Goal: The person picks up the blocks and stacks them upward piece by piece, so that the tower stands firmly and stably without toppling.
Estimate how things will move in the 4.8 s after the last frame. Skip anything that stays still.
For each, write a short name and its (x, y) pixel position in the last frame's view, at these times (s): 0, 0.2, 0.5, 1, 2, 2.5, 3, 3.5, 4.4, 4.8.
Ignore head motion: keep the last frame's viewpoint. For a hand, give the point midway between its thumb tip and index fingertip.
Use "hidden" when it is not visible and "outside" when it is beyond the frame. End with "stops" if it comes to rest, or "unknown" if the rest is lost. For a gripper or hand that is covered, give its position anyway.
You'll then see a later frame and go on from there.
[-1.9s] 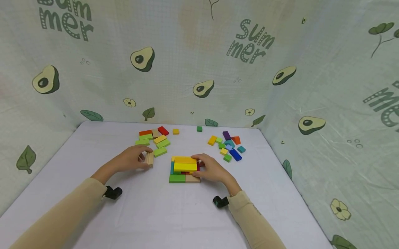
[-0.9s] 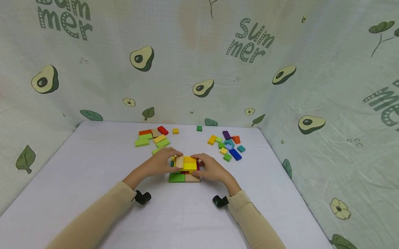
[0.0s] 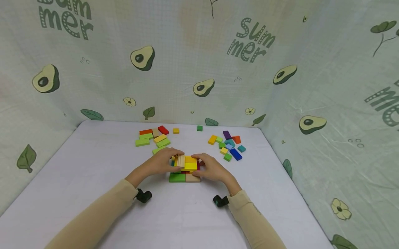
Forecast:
dark blue block: (236, 154) (236, 154) (236, 154) (236, 154) (236, 156) (236, 157) (237, 158) (218, 153) (191, 161) (191, 161)
right hand: (192, 166) (192, 166) (192, 166) (198, 165) (234, 157) (236, 158) (237, 159) (217, 155) (189, 163) (190, 164)

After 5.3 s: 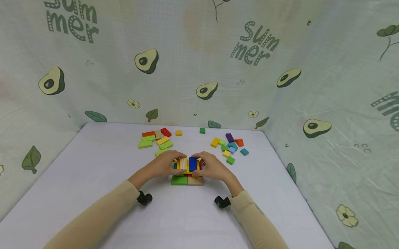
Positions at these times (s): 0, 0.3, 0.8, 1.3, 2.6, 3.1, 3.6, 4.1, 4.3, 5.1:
lime green block: (159, 153) (159, 153) (159, 153) (159, 153) (162, 154) (173, 152) (184, 155) (188, 158) stops
left hand: (185, 167) (186, 166) (187, 167) (187, 166) (160, 157) (170, 154) (182, 158) (187, 160) stops

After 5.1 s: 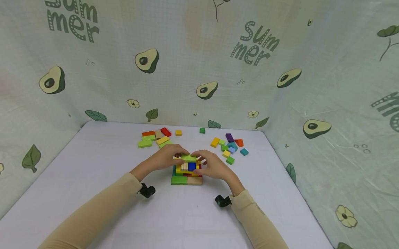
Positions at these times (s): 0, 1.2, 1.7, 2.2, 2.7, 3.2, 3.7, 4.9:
lime green block: (165, 144) (166, 144) (166, 146) (165, 150) (167, 150) (175, 152) (183, 158) (187, 162)
left hand: (187, 160) (167, 146) (166, 147) (165, 151) (166, 152) (176, 155) (184, 161) (188, 166)

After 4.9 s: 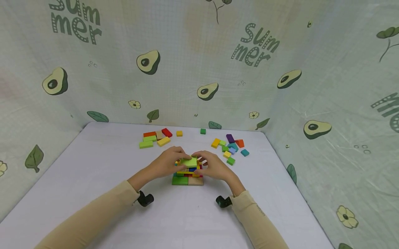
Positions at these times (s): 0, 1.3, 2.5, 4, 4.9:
left hand: (189, 166) (188, 163) (185, 163) (163, 143) (163, 148)

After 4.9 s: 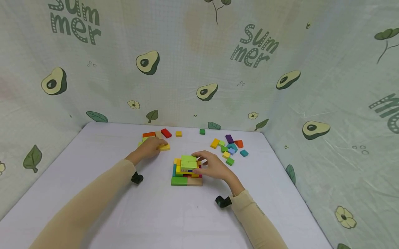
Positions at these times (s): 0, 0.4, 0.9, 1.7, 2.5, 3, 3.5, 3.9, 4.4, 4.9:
pale yellow block: (164, 147) (166, 150) (173, 152) (185, 155) (187, 156) stops
left hand: (162, 148) (165, 151) (172, 153) (184, 158) stops

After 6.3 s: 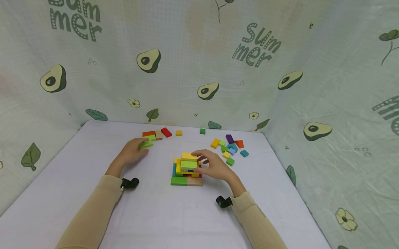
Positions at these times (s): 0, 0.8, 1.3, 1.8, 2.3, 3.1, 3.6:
lime green block: (146, 144) (153, 146) (171, 147) (181, 157) (185, 159) (187, 162) (188, 162)
left hand: (147, 146) (153, 147) (172, 150) (182, 159) (187, 163) stops

